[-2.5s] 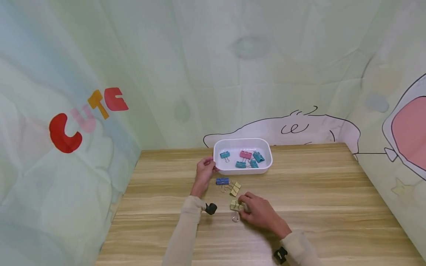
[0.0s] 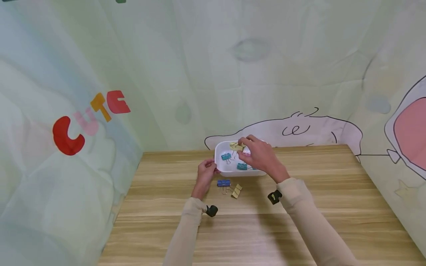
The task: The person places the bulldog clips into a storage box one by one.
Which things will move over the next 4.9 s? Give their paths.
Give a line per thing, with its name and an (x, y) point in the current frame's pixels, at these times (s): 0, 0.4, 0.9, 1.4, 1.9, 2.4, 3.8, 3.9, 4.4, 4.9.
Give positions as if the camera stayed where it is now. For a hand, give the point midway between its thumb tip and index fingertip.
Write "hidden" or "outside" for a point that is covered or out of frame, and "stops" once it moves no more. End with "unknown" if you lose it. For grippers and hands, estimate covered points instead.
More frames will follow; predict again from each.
yellow bulldog clip: (237, 148) (231, 160) stops
yellow bulldog clip: (236, 191) (236, 191) (236, 191) (236, 191) (236, 191) (237, 190) (238, 187) (239, 185) (241, 174) (240, 160)
right hand: (230, 149) (227, 149) (227, 156) (224, 178) (225, 190) (226, 191) (228, 187) (228, 186) (229, 174) (230, 160)

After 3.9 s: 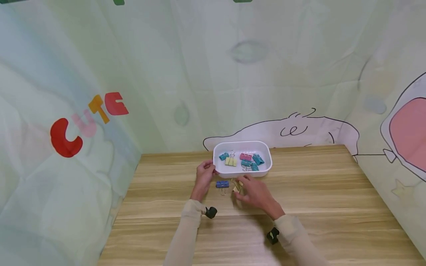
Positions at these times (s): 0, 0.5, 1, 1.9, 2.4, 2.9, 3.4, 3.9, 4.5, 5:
yellow bulldog clip: (238, 186) (240, 175) (239, 161) (239, 152) (239, 160) (238, 168) stops
right hand: (227, 187) (228, 175) (229, 161) (229, 154) (226, 152) (221, 159) (216, 173) (215, 185) (217, 186) (219, 187)

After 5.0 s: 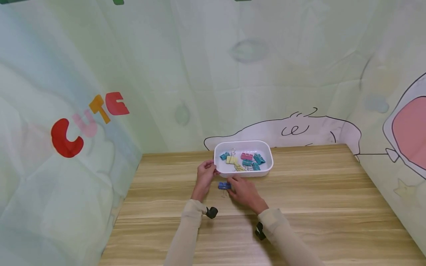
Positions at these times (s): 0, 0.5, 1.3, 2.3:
blue bulldog clip: (224, 186) (227, 188) (231, 176) (230, 151)
right hand: (220, 187) (223, 189) (227, 177) (225, 153)

